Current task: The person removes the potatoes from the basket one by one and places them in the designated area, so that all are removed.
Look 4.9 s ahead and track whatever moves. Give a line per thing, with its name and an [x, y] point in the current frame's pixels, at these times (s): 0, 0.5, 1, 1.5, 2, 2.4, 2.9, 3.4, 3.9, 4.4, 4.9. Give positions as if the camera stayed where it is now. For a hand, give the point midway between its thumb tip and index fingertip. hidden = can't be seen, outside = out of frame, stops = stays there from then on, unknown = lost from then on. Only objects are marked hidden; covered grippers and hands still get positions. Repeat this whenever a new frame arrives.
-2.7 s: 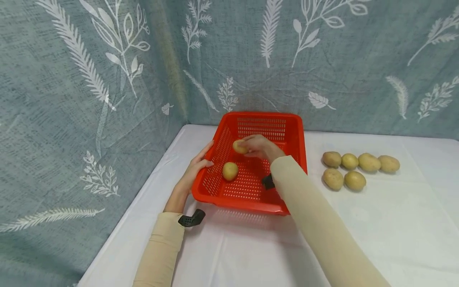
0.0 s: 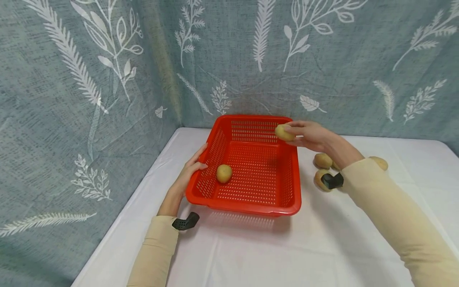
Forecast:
yellow potato: [285, 132] [304, 137] [320, 144] [337, 152] [357, 163] [365, 173] [365, 177] [366, 181] stops
right hand: [275, 128] [293, 132] [309, 140] [324, 148] [345, 157] [355, 166] [353, 170] [352, 174] [355, 174] [362, 175] [371, 173]

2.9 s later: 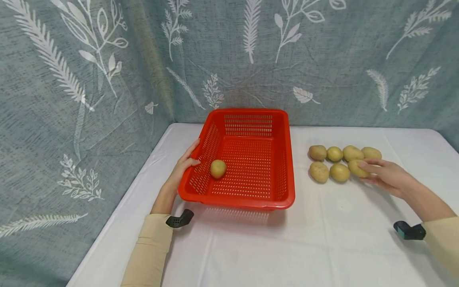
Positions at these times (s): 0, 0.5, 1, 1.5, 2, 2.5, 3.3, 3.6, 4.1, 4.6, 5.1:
right hand: [347, 162] [346, 166] [349, 166] [356, 167] [365, 164] [368, 156] [365, 133] [354, 127] [335, 118] [316, 111] [295, 106]

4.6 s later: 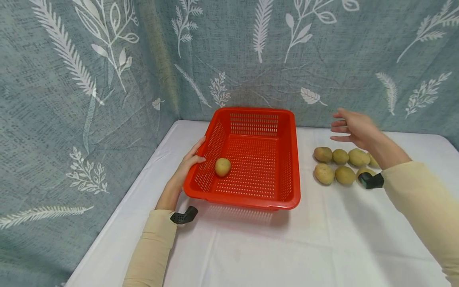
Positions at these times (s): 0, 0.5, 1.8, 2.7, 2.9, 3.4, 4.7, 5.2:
right hand: [323, 113] [302, 107] [265, 105] [237, 115] [231, 118] [224, 126] [219, 134] [218, 140]

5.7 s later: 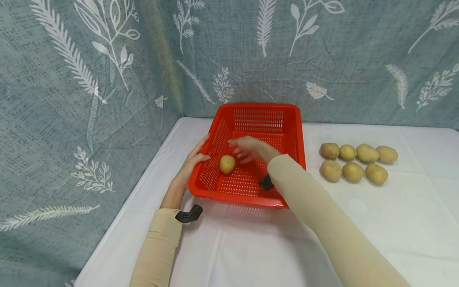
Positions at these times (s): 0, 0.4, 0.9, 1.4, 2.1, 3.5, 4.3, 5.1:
yellow potato: [227, 164] [227, 164] [227, 164] [228, 165] [229, 167] [229, 167] [227, 157] [237, 143]
right hand: [220, 144] [219, 149] [215, 153] [215, 158] [215, 163] [215, 164] [216, 153] [226, 139]

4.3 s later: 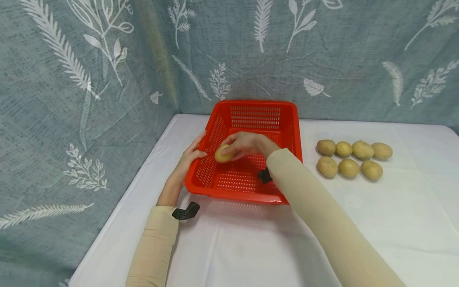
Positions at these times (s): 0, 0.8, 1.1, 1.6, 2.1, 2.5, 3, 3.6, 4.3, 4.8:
yellow potato: [224, 154] [234, 140] [241, 134] [249, 125] [265, 116] [283, 113] [304, 113] [342, 122] [365, 137] [381, 149]
right hand: [212, 150] [223, 137] [231, 131] [238, 120] [256, 110] [274, 107] [292, 109] [333, 117] [350, 131] [370, 144]

